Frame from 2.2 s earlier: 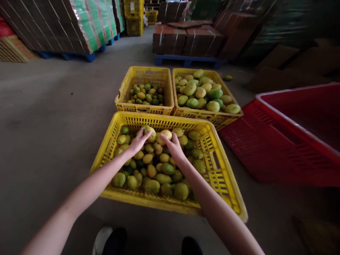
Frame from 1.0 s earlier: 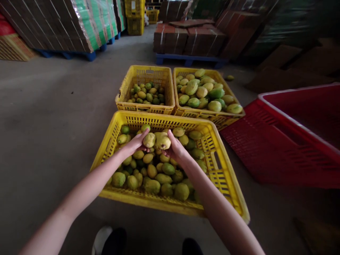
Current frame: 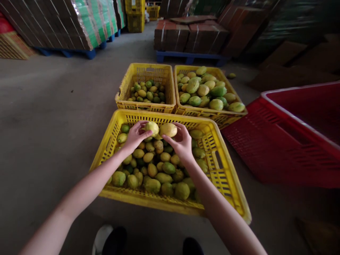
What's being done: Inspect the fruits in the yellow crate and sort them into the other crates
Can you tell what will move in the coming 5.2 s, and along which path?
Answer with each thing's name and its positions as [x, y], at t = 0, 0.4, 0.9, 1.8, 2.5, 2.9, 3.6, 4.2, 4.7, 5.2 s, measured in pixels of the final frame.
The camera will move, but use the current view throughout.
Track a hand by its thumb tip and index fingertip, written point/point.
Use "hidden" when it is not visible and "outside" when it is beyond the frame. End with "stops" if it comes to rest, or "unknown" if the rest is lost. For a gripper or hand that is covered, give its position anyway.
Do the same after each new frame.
small yellow mango: [152, 128] [152, 129] [150, 132] [143, 135] [145, 137] [144, 137] [145, 133] [151, 134] [153, 136] [148, 129]
large yellow mango: [168, 130] [168, 132] [164, 132] [166, 139] [164, 146] [168, 141] [166, 139] [168, 136] [166, 135] [163, 134]
left hand: [153, 131]/[148, 124] [157, 136]/[152, 128] [159, 141]/[154, 128] [145, 125]/[145, 128] [144, 130]/[150, 132] [144, 127]/[149, 132] [141, 128]/[153, 131] [157, 138]/[152, 130] [159, 144]/[155, 132] [152, 132]/[148, 125]
right hand: [162, 135]/[171, 126] [166, 134]/[171, 129] [158, 139]/[165, 127] [168, 128]/[164, 132] [166, 137]/[162, 137] [171, 130]/[165, 134] [167, 133]/[160, 134] [159, 140]/[167, 132] [160, 141]/[169, 130] [157, 141]/[167, 132]

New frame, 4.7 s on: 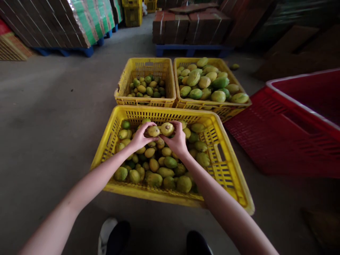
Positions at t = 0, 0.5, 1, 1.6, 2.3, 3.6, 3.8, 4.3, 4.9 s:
small yellow mango: [154, 131] [149, 124] [143, 129] [142, 131] [146, 133] [152, 71] hidden hidden hidden
large yellow mango: [167, 129] [164, 128] [172, 127] [172, 134] [166, 136] [169, 139] [169, 140] [195, 123] [218, 84]
left hand: [159, 139]/[155, 127] [153, 126]/[148, 120] [143, 120]/[153, 119] [139, 123]/[147, 122] [143, 126]/[151, 122] [146, 81]/[147, 85] [137, 109]/[134, 105] [121, 125]/[119, 116] [122, 126]/[121, 121]
right hand: [161, 135]/[170, 124] [157, 135]/[167, 126] [176, 123]/[172, 123] [174, 127]/[172, 126] [170, 128]/[164, 127] unknown

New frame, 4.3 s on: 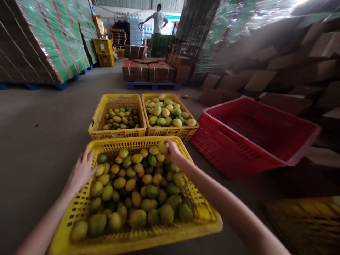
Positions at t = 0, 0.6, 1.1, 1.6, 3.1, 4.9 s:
large yellow mango: [164, 147] [174, 115] stops
dark green mango: hidden hidden hidden [150, 163] [149, 157] [145, 169]
left hand: [95, 160]/[93, 150] [96, 161]/[96, 155] [96, 161]/[96, 157] [95, 161]/[95, 159] [134, 165]/[132, 151] [127, 159]/[133, 169]
right hand: [164, 137]/[164, 139] [168, 127]/[169, 120] [151, 165]/[147, 159] [149, 169]/[147, 161] [147, 154]/[149, 152] [144, 158]/[143, 166]

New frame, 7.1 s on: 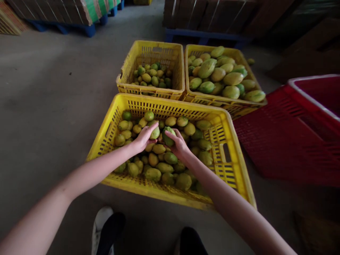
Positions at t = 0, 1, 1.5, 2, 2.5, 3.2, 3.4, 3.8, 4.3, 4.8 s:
blemished yellow-green mango: hidden [155, 131] [155, 131] [150, 130] [148, 128] [150, 131] [151, 131] [150, 128] stops
right hand: [164, 131]/[168, 131] [174, 126]/[168, 130] [171, 129]/[169, 132] [179, 126]/[173, 130] [179, 125]/[175, 126] [170, 128]/[168, 130] [169, 133]/[165, 133] [165, 128]/[163, 131] [168, 127]/[163, 128] [175, 128]/[171, 128]

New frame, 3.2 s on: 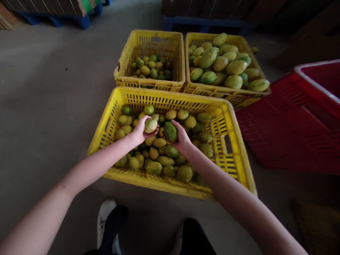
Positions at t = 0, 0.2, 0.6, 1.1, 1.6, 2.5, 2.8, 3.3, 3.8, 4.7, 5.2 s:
blemished yellow-green mango: [150, 125] [151, 125] [150, 122] [149, 124] [149, 122] [147, 121] [150, 123] [156, 133] [160, 116] hidden hidden
dark green mango: [171, 132] [168, 134] [167, 131] [168, 131] [174, 129] [177, 129] [176, 131] [179, 126] [187, 122] hidden hidden
left hand: [150, 117]/[156, 120] [148, 118]/[154, 117] [151, 114]/[153, 117] [148, 113]/[153, 112] [147, 115]/[154, 113] [146, 112]/[157, 113] [147, 103]/[161, 117] [162, 123]/[168, 132] [169, 104]/[167, 109] [117, 113]/[114, 102] [117, 112]/[113, 110]
right hand: [171, 121]/[169, 124] [169, 126]/[166, 127] [166, 122]/[164, 125] [169, 120]/[164, 122] [175, 121]/[171, 121] [180, 116]/[169, 122] [177, 112]/[169, 123] [184, 118]/[179, 120] [192, 116]/[185, 117] unknown

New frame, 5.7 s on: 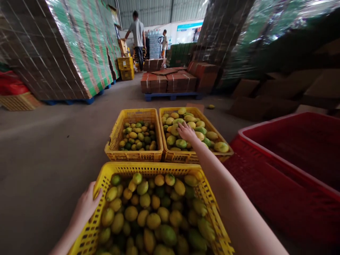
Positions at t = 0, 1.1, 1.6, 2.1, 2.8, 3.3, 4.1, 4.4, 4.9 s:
olive green mango: hidden hidden hidden hidden [156, 192] [152, 191] [145, 191] [144, 195] [147, 192]
left hand: [100, 189]/[99, 187] [99, 190]/[100, 187] [122, 202]/[129, 190] [137, 187]/[147, 185] [143, 199]/[144, 176] [150, 225]/[150, 213] [141, 201]/[132, 185] [138, 197]/[128, 181] [139, 201]/[131, 187]
right hand: [177, 129]/[176, 125] [158, 207]/[154, 198] [154, 208]/[152, 200] [148, 216]/[147, 210] [153, 177]/[151, 185] unknown

